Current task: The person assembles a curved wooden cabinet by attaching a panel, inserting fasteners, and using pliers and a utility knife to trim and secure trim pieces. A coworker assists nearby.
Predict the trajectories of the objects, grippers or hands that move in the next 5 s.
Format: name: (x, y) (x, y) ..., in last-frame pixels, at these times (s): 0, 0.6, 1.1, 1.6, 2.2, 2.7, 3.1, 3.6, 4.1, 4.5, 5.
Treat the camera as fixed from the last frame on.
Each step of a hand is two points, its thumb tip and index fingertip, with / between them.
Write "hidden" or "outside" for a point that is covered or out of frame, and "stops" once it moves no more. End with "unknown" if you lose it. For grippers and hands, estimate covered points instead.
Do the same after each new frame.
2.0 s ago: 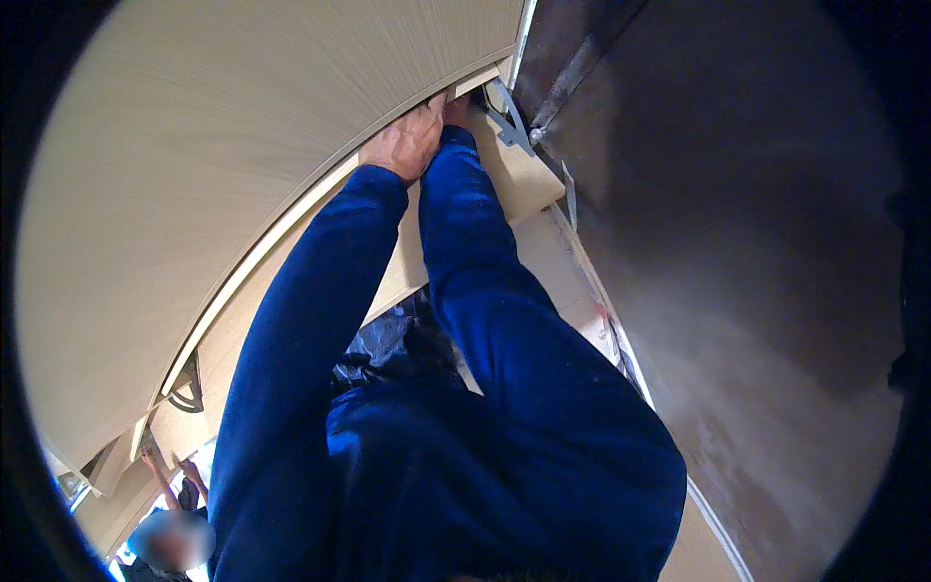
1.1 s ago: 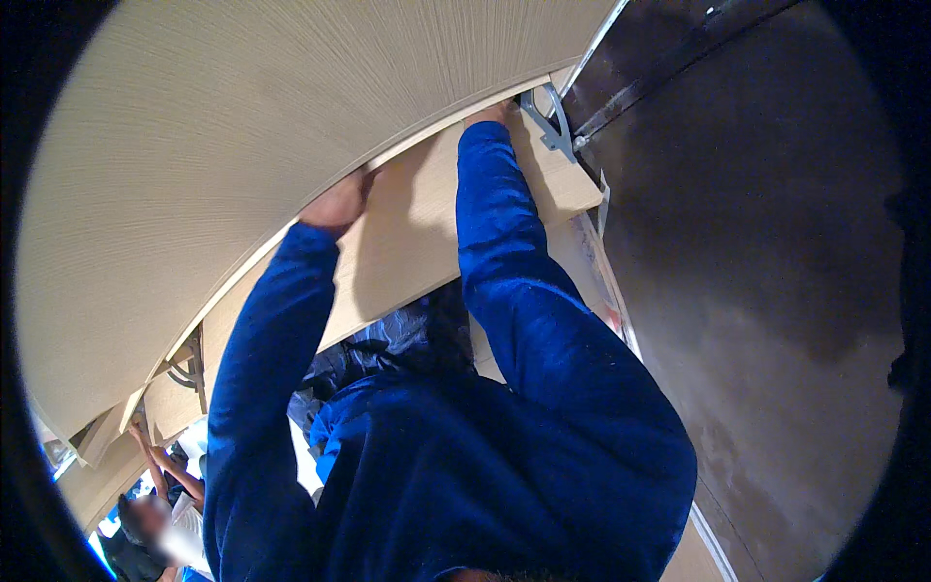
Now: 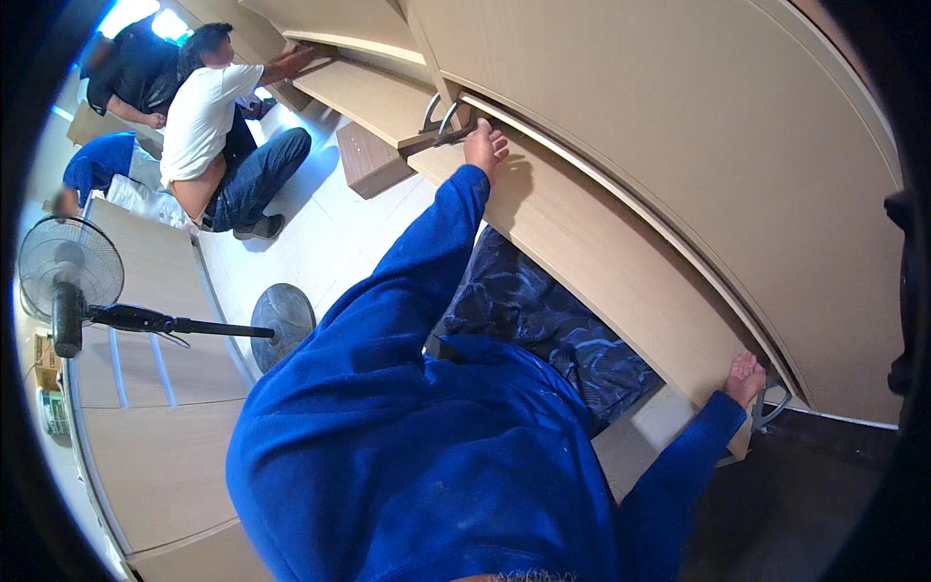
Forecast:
fold-down wooden cabinet door: (604, 255) (604, 255) (604, 255) (604, 255) (604, 255) (618, 269) (623, 263) (637, 269) (670, 278) stops
narrow wooden divider panel: (662, 226) (639, 206) (622, 184) (569, 149) (580, 166) (655, 225) (669, 235) (713, 251) stops
left hand: (481, 117)/(490, 126) (474, 97)/(494, 104) (476, 98)/(497, 118) (452, 119)/(467, 118) (485, 118)/(507, 128) (562, 265)/(608, 261) (561, 241)/(618, 248) (541, 245)/(598, 243) (713, 347)/(721, 343) (725, 363)/(729, 359) (727, 349)/(728, 349)
right hand: (757, 365)/(753, 354) (541, 159)/(533, 150) (521, 132)/(552, 118) (543, 155)/(564, 134) (569, 172)/(594, 189) (740, 301)/(741, 308) (725, 304)/(724, 304) (737, 304)/(742, 293) (743, 365)/(732, 357) (740, 362)/(731, 359) (729, 359)/(730, 356)

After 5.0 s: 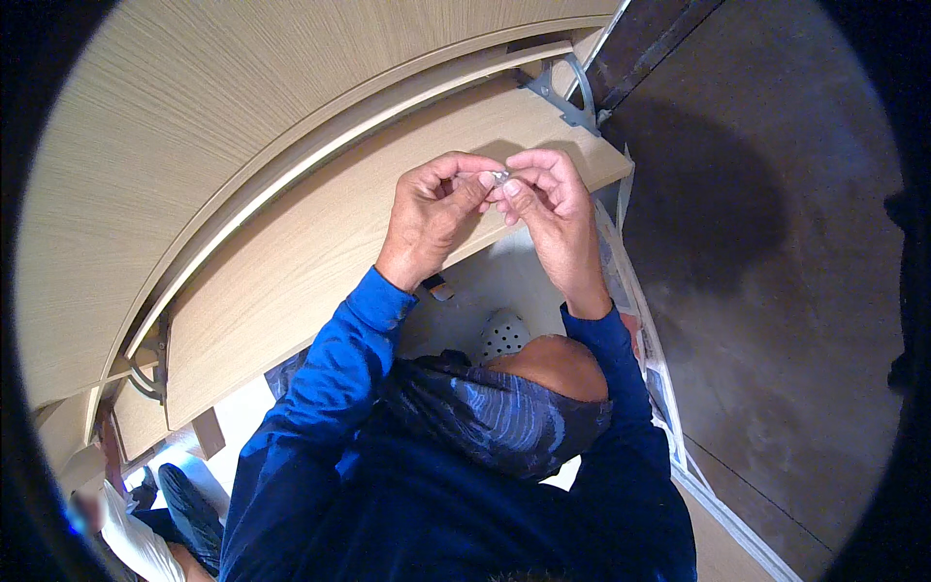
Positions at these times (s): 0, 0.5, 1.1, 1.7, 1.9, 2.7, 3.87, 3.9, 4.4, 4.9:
fold-down wooden cabinet door: (327, 244) (327, 244) (419, 227) (406, 210) (422, 231) (405, 211) (483, 203) (484, 205) (468, 201) (462, 179)
small metal fastener: (499, 178) (509, 173) (484, 135) hidden hidden hidden hidden hidden hidden hidden
left hand: (491, 177)/(499, 170) (503, 177)/(509, 164) (477, 134)/(482, 130) (498, 108)/(492, 112) (456, 165)/(477, 144) unknown
right hand: (511, 179)/(510, 173) (511, 180)/(513, 174) (513, 241)/(531, 186) (525, 260)/(531, 209) (526, 243)/(540, 193) (535, 234)/(536, 194) (526, 244)/(534, 195) (526, 244)/(534, 195) (535, 231)/(535, 186) (527, 209)/(535, 164)

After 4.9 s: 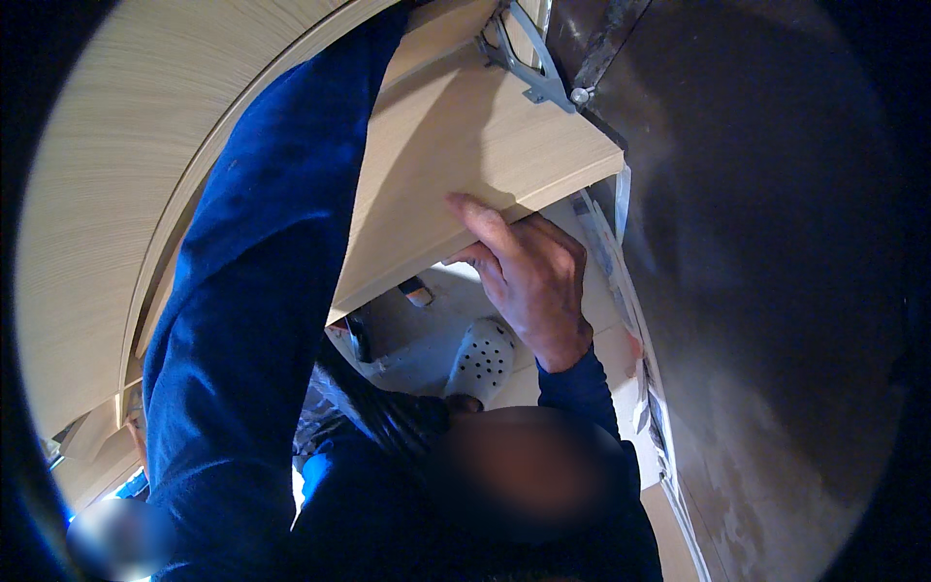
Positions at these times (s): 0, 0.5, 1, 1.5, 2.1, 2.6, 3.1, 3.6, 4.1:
fold-down wooden cabinet door: (393, 204) (394, 205) (396, 202) (383, 192) (359, 197) (316, 220) (344, 238) (291, 249) (261, 272)
right hand: (460, 247)/(454, 196) (466, 243)/(462, 195) (470, 241)/(464, 191) (457, 243)/(460, 183) (469, 230)/(473, 176) (497, 205)/(495, 155) (557, 41)/(537, 20) (626, 40)/(614, 26) (660, 40)/(647, 23)

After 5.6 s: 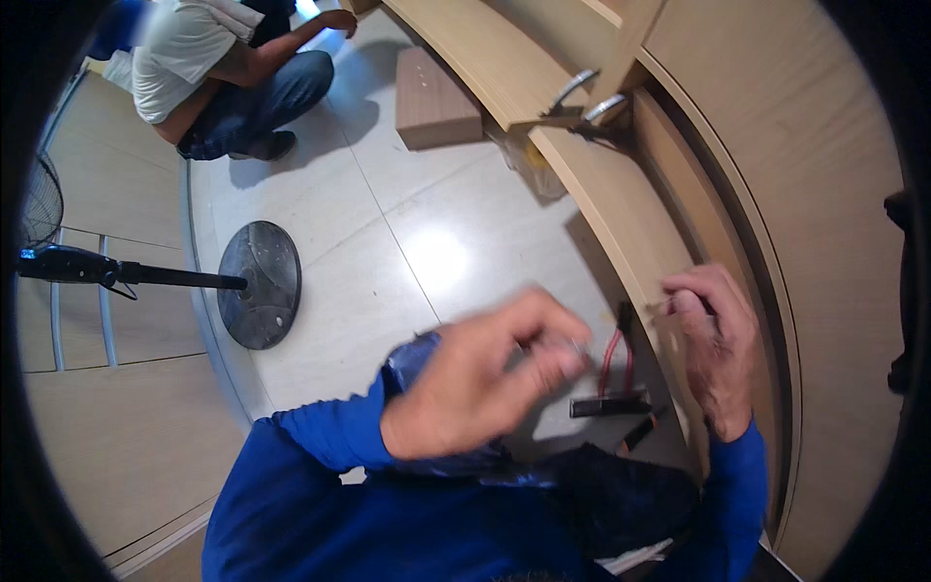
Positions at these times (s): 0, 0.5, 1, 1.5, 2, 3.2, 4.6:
small metal fastener: (580, 351) (624, 317) (637, 329) (636, 321) (642, 316) (803, 277) hidden
left hand: (578, 366)/(574, 343) (620, 338)/(624, 305) (636, 347)/(637, 309) (637, 327)/(629, 287) (638, 323)/(646, 301) (662, 445)/(668, 422) (408, 489)/(417, 488)
right hand: (682, 297)/(672, 286) (641, 312)/(625, 314) (644, 327)/(646, 317) (636, 332)/(650, 306) (651, 326)/(656, 308) (820, 279)/(795, 253) unknown

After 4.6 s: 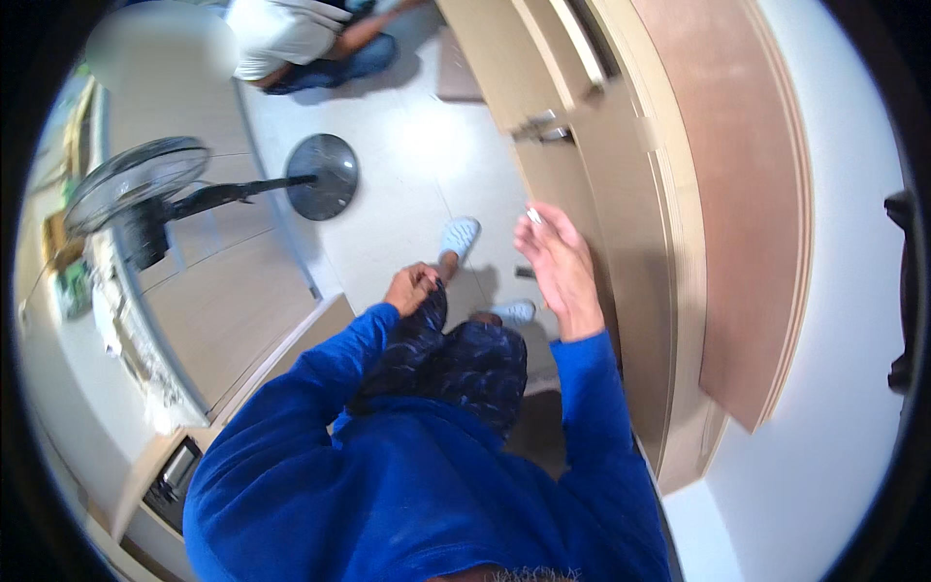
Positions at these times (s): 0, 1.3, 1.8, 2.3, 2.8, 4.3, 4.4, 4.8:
small metal fastener: (534, 217) (463, 447) (426, 462) (395, 460) (358, 456) hidden hidden hidden
left hand: (434, 277)/(436, 278) (465, 450)/(469, 429) (418, 471)/(426, 437) (392, 471)/(402, 439) (352, 456)/(369, 444) outside outside outside
right hand: (540, 223)/(529, 209) (467, 454)/(460, 449) (432, 468)/(423, 462) (403, 469)/(392, 460) (361, 463)/(354, 456) (712, 422)/(714, 412) (699, 426)/(701, 417) (694, 406)/(695, 400)

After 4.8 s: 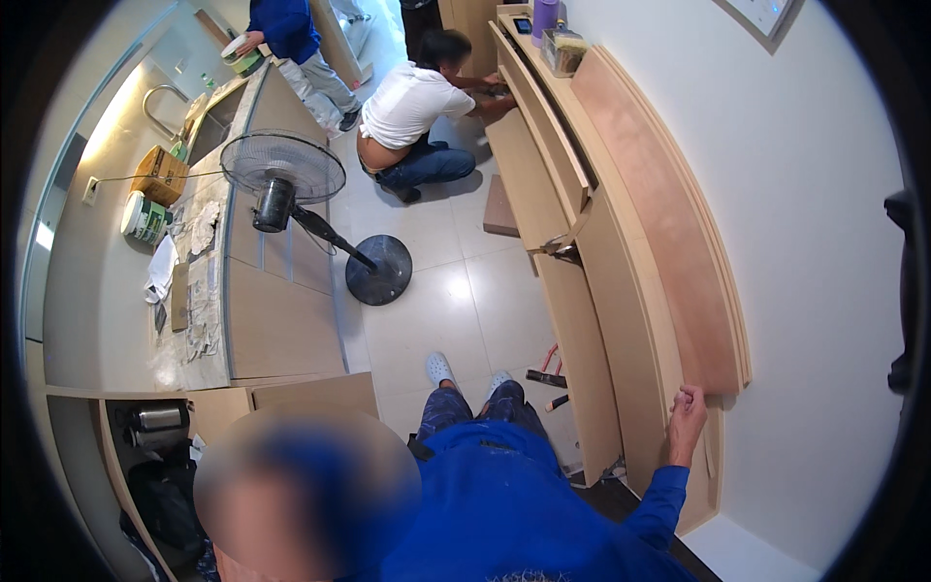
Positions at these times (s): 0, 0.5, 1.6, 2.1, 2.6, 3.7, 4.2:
left hand: outside outside (443, 455)/(449, 448) (448, 438)/(449, 433) (410, 459)/(416, 441) (484, 436)/(489, 423) (439, 422)/(448, 409)
right hand: (684, 394)/(683, 390) (670, 387)/(670, 380) (623, 397)/(620, 393) (604, 413)/(603, 409) (577, 431)/(577, 428) (510, 451)/(526, 447) (491, 491)/(500, 489)

